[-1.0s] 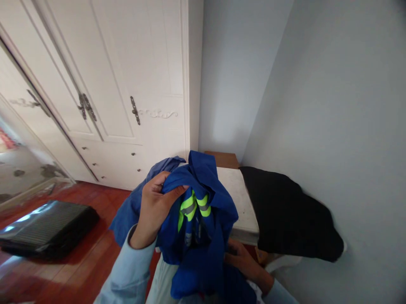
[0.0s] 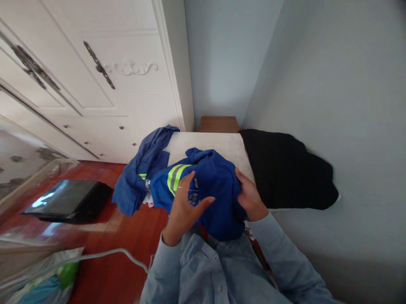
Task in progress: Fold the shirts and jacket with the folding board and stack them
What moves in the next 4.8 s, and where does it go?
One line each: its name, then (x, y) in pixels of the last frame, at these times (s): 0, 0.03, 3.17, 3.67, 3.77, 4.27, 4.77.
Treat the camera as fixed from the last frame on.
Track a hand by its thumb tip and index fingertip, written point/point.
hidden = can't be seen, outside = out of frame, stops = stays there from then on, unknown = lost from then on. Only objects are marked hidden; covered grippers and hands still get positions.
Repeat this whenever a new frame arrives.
blue work shirt with reflective stripe: (208, 187) (208, 188) (191, 188) (179, 196) (178, 201) (192, 207) (197, 213)
left hand: (209, 195)/(193, 172) (215, 199)/(197, 173) (173, 158)/(171, 162) unknown
right hand: (235, 168)/(228, 169) (234, 168)/(228, 168) (211, 152)/(190, 138) (216, 192)/(207, 189) (219, 186)/(210, 184) (220, 162)/(212, 158) (211, 180)/(206, 171)

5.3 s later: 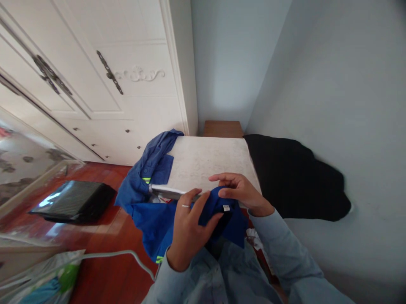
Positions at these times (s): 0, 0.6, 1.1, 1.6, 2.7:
blue work shirt with reflective stripe: (213, 215) (201, 215) (206, 216) (204, 224) (207, 227)
left hand: (216, 210)/(207, 192) (197, 199)/(200, 190) (176, 207)/(174, 205) (176, 218)/(178, 210) (196, 226)/(198, 224)
right hand: (217, 194)/(208, 180) (230, 200)/(232, 187) (251, 200)/(249, 201) (248, 207)/(238, 200) (248, 191)/(240, 186)

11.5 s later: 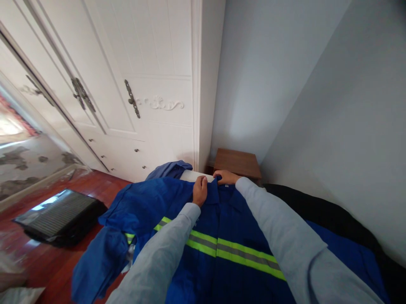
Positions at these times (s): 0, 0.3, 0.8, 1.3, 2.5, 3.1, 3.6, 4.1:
left hand: (204, 178)/(207, 178) (204, 177)/(206, 178) (219, 186)/(215, 179) (220, 188)/(214, 177) (203, 209)/(202, 194) (204, 208)/(202, 194) unknown
right hand: (217, 183)/(213, 180) (216, 181)/(214, 183) (223, 180)/(222, 172) (233, 188)/(236, 179) (254, 213)/(258, 201) (344, 255)/(359, 260) unknown

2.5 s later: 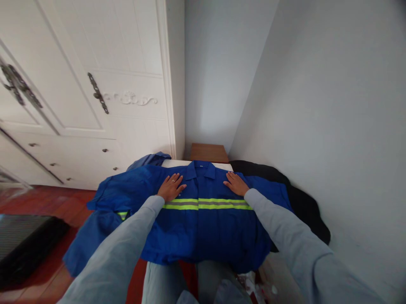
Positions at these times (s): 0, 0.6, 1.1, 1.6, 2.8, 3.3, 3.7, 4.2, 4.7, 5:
right hand: (223, 181)/(226, 174) (274, 192)/(282, 193) unknown

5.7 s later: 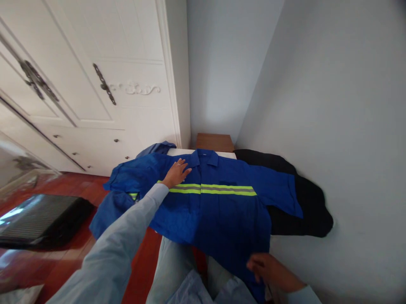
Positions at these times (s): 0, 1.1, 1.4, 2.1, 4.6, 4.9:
blue work shirt with reflective stripe: (202, 203) (202, 203) (202, 203) (202, 203) (209, 209) (211, 210)
left hand: (192, 170)/(190, 165) (155, 181)/(160, 176) (148, 186)/(153, 181) (143, 163)/(148, 161) (172, 168)/(172, 167) (183, 187)/(184, 186)
right hand: (240, 256)/(240, 262) (249, 189)/(249, 186) (248, 190)/(248, 185) (212, 176)/(213, 167) (278, 171)/(279, 172) (260, 159)/(266, 163)

